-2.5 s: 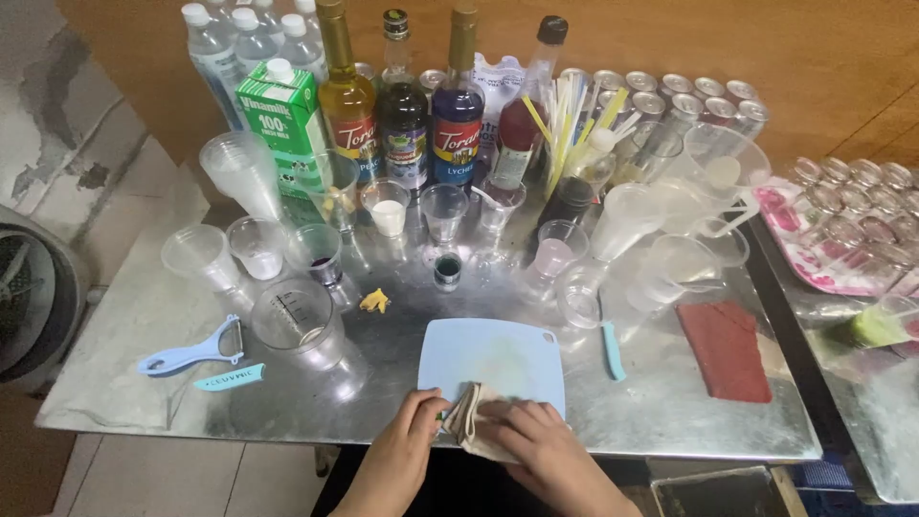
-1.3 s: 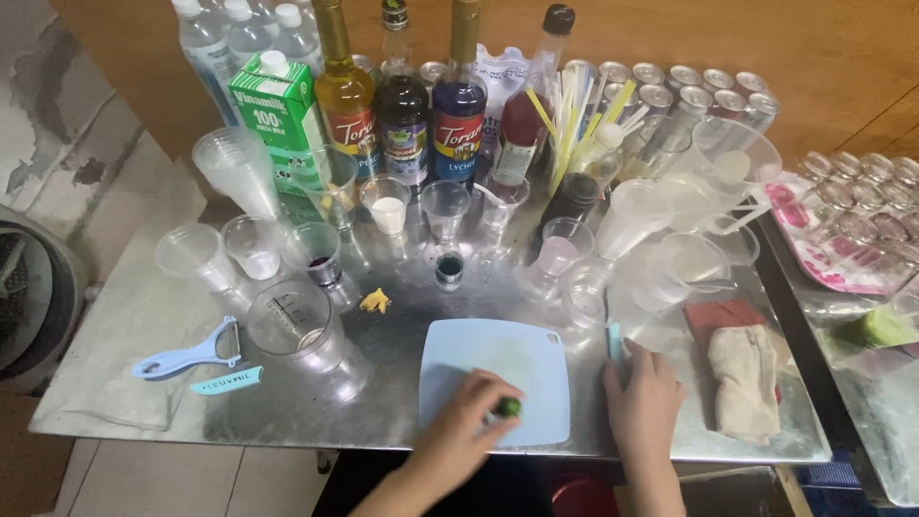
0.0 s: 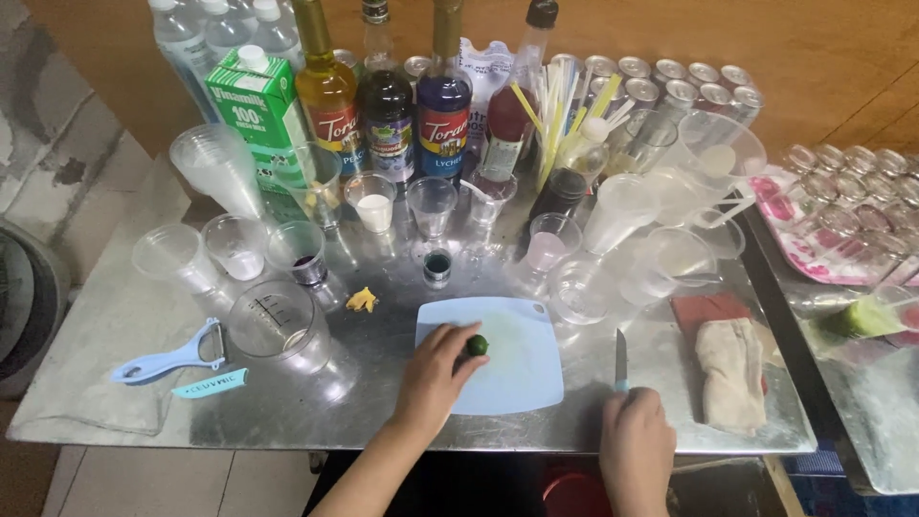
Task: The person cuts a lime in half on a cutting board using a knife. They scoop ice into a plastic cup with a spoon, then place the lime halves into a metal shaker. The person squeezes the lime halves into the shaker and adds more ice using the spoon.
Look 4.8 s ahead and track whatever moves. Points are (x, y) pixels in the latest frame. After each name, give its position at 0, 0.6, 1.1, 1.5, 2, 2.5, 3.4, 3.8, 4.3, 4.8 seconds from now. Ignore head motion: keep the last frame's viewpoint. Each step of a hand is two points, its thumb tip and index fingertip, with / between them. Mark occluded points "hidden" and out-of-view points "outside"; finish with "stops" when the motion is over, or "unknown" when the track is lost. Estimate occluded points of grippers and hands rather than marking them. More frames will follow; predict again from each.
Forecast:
teal-handled knife: (620, 376) (485, 364) (478, 365) (474, 350) (480, 374) (522, 341) (567, 379) (567, 379) (513, 360) (490, 357)
small green lime: (475, 345) (467, 339) (466, 341) (464, 341) (468, 342) (475, 347) (471, 356) (453, 343) stops
left hand: (486, 361)/(479, 326) (470, 352)/(467, 319) (465, 352)/(467, 326) (462, 352)/(465, 329) (469, 352)/(467, 330) (474, 361)/(477, 335) (467, 365)/(475, 345) (451, 354)/(455, 334) (461, 348)/(456, 328) (462, 350)/(457, 326)
right hand: (620, 397)/(630, 413) (493, 409)/(491, 369) (486, 412)/(484, 380) (495, 406)/(482, 362) (492, 415)/(487, 388) (512, 377)/(523, 348) (485, 351)/(483, 368) (515, 324)/(506, 331) (526, 381)/(529, 365) (495, 387)/(499, 355)

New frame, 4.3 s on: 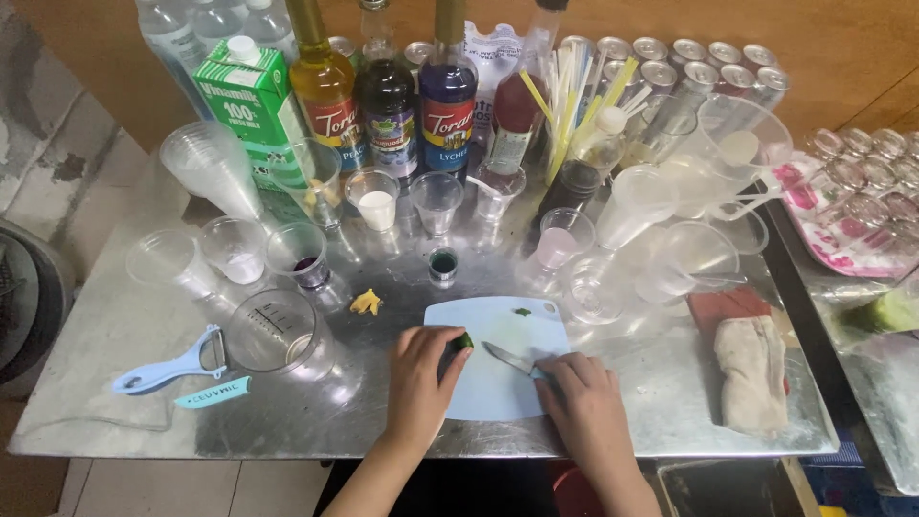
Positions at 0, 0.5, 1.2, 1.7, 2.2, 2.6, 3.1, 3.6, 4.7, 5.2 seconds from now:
teal-handled knife: (526, 366) (501, 366) (485, 370) (478, 340) (472, 334) (470, 332) (475, 350) (476, 357) (528, 357) (520, 336)
left hand: (471, 354)/(464, 332) (471, 356)/(465, 330) (468, 355)/(468, 340) (464, 361)/(468, 340) (461, 359)/(466, 341) (464, 360)/(468, 344) (466, 363)/(468, 342) (467, 364)/(470, 346) (459, 372)/(441, 358) (288, 383)/(274, 362)
right hand: (538, 385)/(541, 368) (506, 392)/(510, 359) (496, 419)/(495, 375) (496, 399)/(486, 351) (500, 396)/(482, 344) (503, 396)/(482, 343) (499, 404)/(484, 359) (499, 413)/(486, 363) (538, 382)/(545, 376) (487, 386)/(493, 362)

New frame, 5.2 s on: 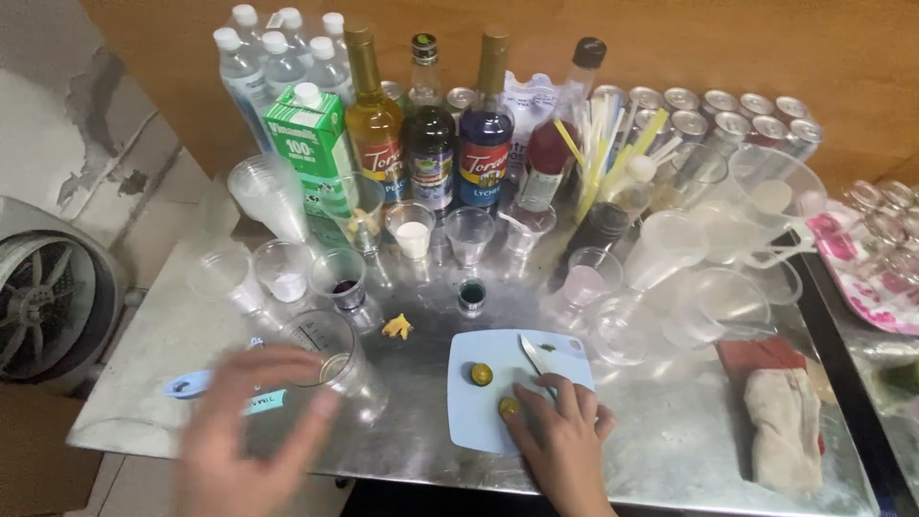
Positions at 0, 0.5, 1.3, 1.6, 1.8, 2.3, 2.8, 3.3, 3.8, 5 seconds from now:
round lime slice: (508, 408) (517, 404) (525, 404) (526, 407) (533, 411) (533, 410) (544, 413) (545, 414) (534, 410) (534, 410)
plastic cup of purple syrup: (339, 279) (339, 279) (375, 267) (409, 267) (413, 270) (410, 282) stops
small clear plastic cup: (281, 270) (281, 270) (281, 270) (281, 270) (281, 270) (283, 265) (284, 260) (281, 268) (316, 243) (669, 411)
clear plastic cup of ice: (714, 312) (714, 312) (714, 312) (714, 312) (714, 312) (714, 312) (714, 312) (714, 312) (714, 312) (778, 334)
left hand: (330, 398)/(319, 378) (320, 299)/(315, 244) (386, 296)/(384, 237) (405, 293)/(424, 237) (406, 298)/(429, 241) (394, 281)/(408, 243) (302, 295)/(296, 229) (282, 276)/(276, 278) (296, 271)/(296, 258) (687, 449)/(644, 342)
right hand: (508, 417)/(514, 393) (520, 411)/(529, 411) (529, 412)/(538, 415) (533, 415)/(541, 416) (538, 416)/(546, 421) (540, 419)/(547, 419) (555, 422)/(563, 421) (555, 424)/(563, 425) (594, 400)/(604, 399) (737, 349)/(871, 297)

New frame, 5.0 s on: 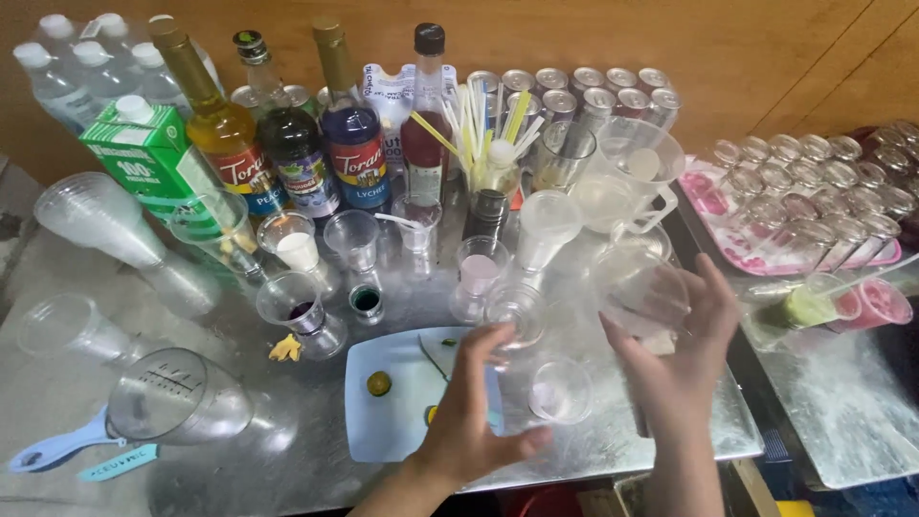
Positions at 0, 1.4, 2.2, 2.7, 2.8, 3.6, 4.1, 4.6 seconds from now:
clear plastic cup of ice: (646, 299) (400, 390) (485, 390) (480, 383) (481, 385) (478, 438) (472, 403) (485, 387)
long metal spoon: hidden (463, 441) (569, 409) (613, 408) (615, 409) (503, 448) (524, 445) (556, 418)
left hand: (550, 433)/(510, 330) (425, 415)/(378, 349) (508, 431)/(473, 350) (506, 424)/(464, 341) (504, 427)/(467, 340) (495, 441)/(467, 387) (492, 426)/(465, 359) (499, 434)/(475, 341)
right hand: (602, 322)/(701, 255) (507, 441)/(466, 446) (632, 410)/(600, 414) (657, 426)/(625, 415) (654, 441)/(627, 432) (530, 471)/(504, 442) (575, 457)/(534, 454) (608, 409)/(566, 413)

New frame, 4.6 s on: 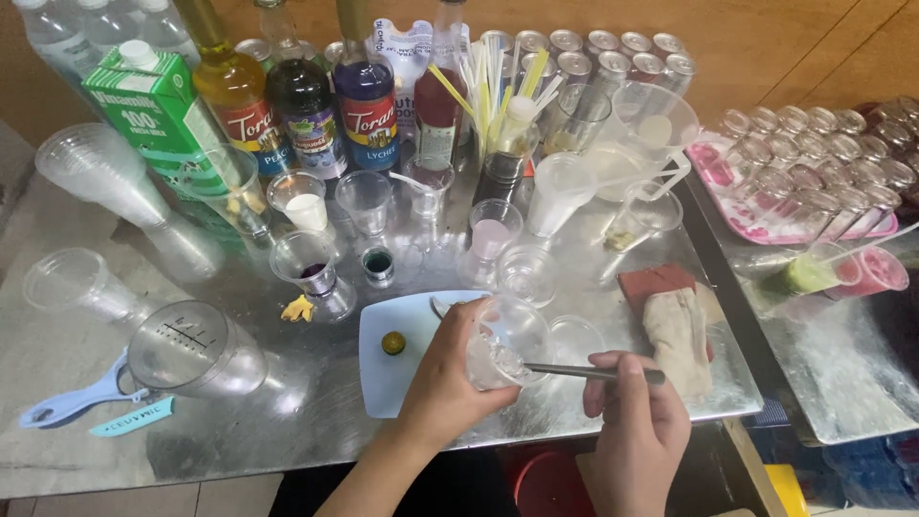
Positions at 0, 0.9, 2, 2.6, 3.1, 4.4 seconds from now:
clear plastic cup of ice: (504, 345) (529, 350) (508, 357) (513, 335) (652, 252) (610, 262)
long metal spoon: (577, 371) (605, 360) (628, 361) (619, 372) (764, 401) (628, 385)
left hand: (518, 389)/(495, 299) (546, 389)/(520, 305) (527, 399)/(498, 313) (540, 383)/(505, 288) (657, 299)/(643, 217) (603, 383)/(550, 305)
right hand: (630, 361)/(587, 366) (668, 357)/(634, 358) (669, 369)/(637, 366) (646, 380)/(623, 378) (876, 457)/(816, 434) (662, 417)/(631, 402)

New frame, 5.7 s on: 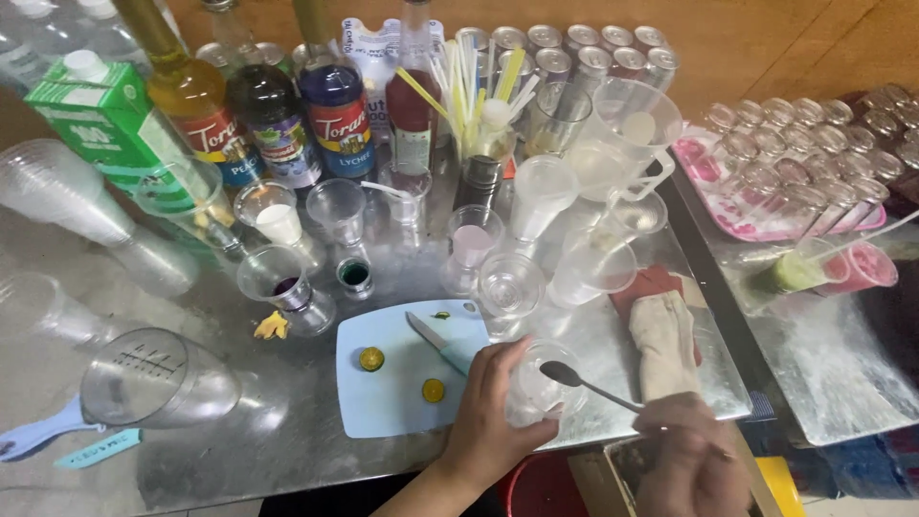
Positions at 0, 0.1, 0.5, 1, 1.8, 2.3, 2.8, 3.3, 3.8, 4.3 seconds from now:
round lime slice: (432, 391) (432, 391) (432, 391) (432, 391) (428, 391) (384, 391) (308, 440) hidden hidden hidden
small clear plastic cup: (540, 383) (514, 386) (290, 383) (289, 394) (288, 400) (304, 405) (289, 433) (279, 435) (284, 407) (279, 351)
long metal spoon: (626, 405) (652, 405) (541, 321) hidden hidden hidden hidden hidden hidden hidden
left hand: (551, 413)/(529, 337) (526, 424)/(502, 342) (330, 403)/(259, 346) (331, 416)/(272, 358) (334, 422)/(272, 361) (343, 426)/(288, 367) (330, 444)/(278, 392) (336, 437)/(278, 390) (330, 429)/(267, 348) (314, 372)/(300, 250)
right hand: (702, 437)/(643, 428) (746, 462)/(695, 428) (599, 332)/(578, 326) (591, 268)/(658, 233) (435, 392)/(428, 383) (392, 398)/(395, 390) (330, 441)/(343, 452) (354, 427)/(349, 445) (342, 371)/(318, 371) (267, 321)/(278, 346)

